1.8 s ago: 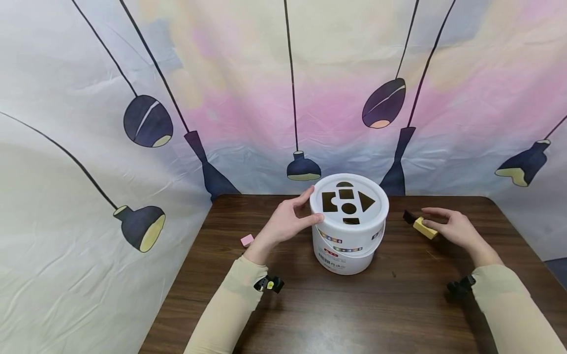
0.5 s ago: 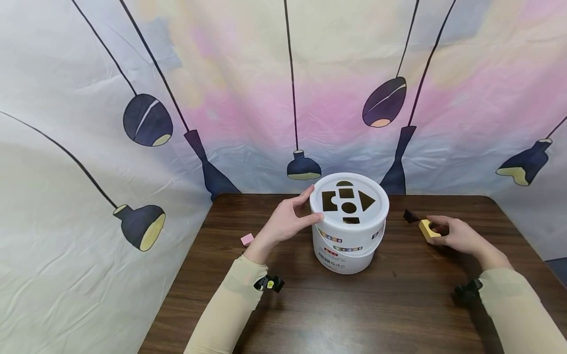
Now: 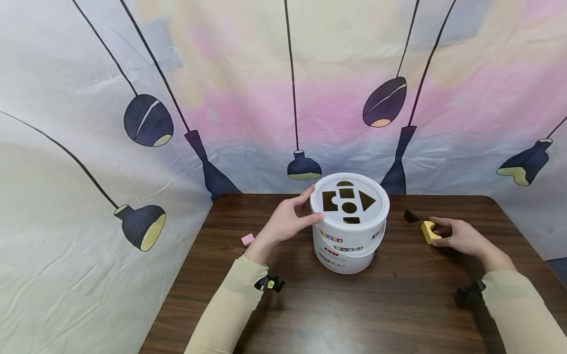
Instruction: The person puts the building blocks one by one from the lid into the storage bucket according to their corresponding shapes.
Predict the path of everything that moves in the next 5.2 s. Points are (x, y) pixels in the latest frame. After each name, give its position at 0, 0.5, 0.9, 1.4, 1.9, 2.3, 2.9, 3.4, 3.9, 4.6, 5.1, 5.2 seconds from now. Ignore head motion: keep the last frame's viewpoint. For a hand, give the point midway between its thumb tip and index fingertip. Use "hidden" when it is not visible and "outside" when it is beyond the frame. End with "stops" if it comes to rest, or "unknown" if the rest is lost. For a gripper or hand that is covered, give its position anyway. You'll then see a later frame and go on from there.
yellow arch block: (431, 232) (431, 233) (432, 233) (432, 229) (432, 216) (422, 204) (396, 193) (367, 190) (343, 196) (331, 195) stops
right hand: (426, 232) (427, 232) (427, 232) (428, 228) (428, 215) (421, 202) (395, 191) (364, 189) (339, 193) (325, 193) stops

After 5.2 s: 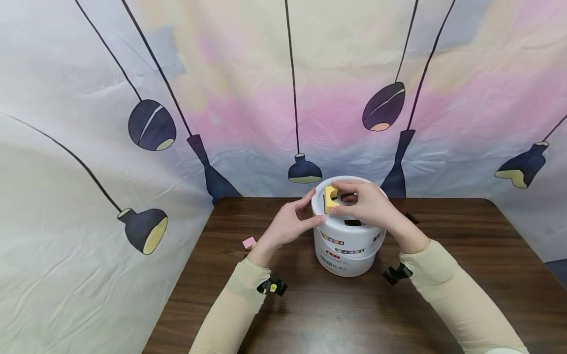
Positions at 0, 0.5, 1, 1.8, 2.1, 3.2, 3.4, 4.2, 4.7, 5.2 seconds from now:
right hand: (325, 198) (324, 199) (325, 201) (327, 199) (347, 184) (404, 215) (404, 217) (402, 220) (405, 219) (405, 214)

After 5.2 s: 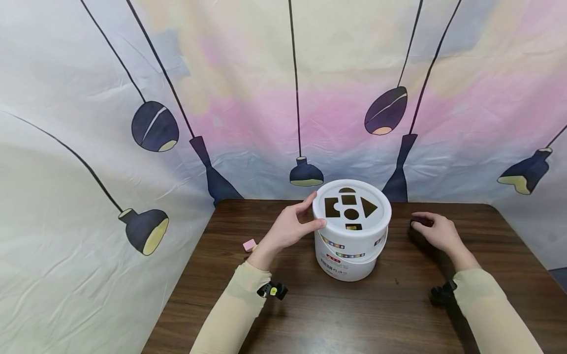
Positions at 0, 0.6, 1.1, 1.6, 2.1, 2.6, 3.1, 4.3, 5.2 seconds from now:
dark brown triangular block: (417, 222) (422, 212) (413, 198) (400, 192) (380, 198) (375, 202) (370, 204) hidden hidden
right hand: (407, 218) (412, 209) (407, 193) (393, 185) (380, 197) (370, 201) (364, 201) (361, 203) (371, 202)

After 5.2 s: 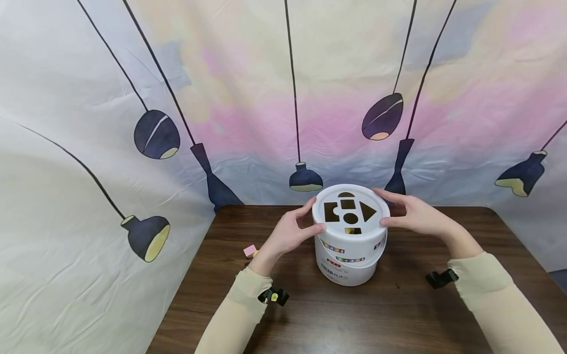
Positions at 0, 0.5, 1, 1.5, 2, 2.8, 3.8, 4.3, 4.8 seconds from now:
green cylinder block: hidden hidden (242, 278) (242, 278) (242, 275) (237, 271) (272, 232) (305, 217) (336, 208)
left hand: (314, 212) (312, 212) (269, 228) (239, 268) (237, 278) (233, 275) (267, 236) (302, 219) (332, 209)

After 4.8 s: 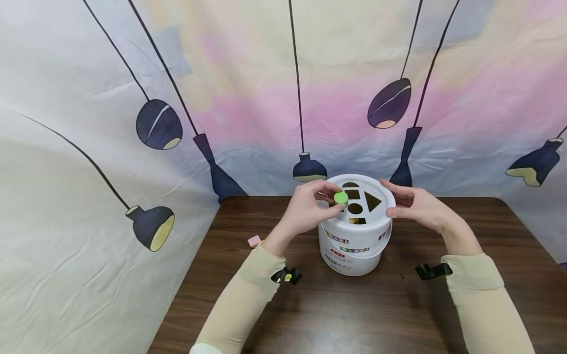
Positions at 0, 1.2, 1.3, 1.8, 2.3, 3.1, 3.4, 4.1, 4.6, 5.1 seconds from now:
green cylinder block: (340, 199) (356, 203) (355, 204) hidden hidden hidden hidden hidden hidden hidden
left hand: (336, 201) (352, 204) (351, 203) (349, 202) (341, 199) (261, 235) (249, 250) (246, 258) stops

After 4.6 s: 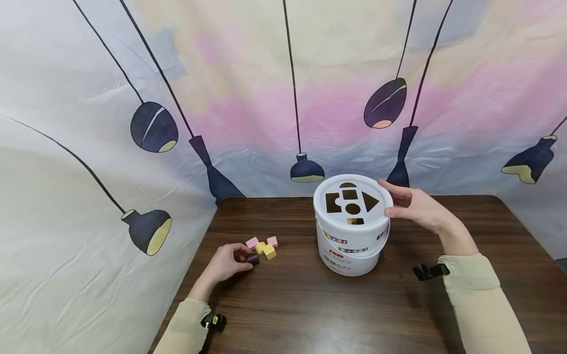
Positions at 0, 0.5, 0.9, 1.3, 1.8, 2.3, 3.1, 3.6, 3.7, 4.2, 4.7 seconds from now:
dark brown cylinder block: (252, 259) (252, 259) (251, 258) (250, 254) (268, 235) (290, 216) (340, 203) (353, 203) (353, 203) (354, 205) hidden
left hand: (244, 261) (243, 261) (242, 259) (243, 254) (263, 235) (288, 217) (336, 203) (350, 203) stops

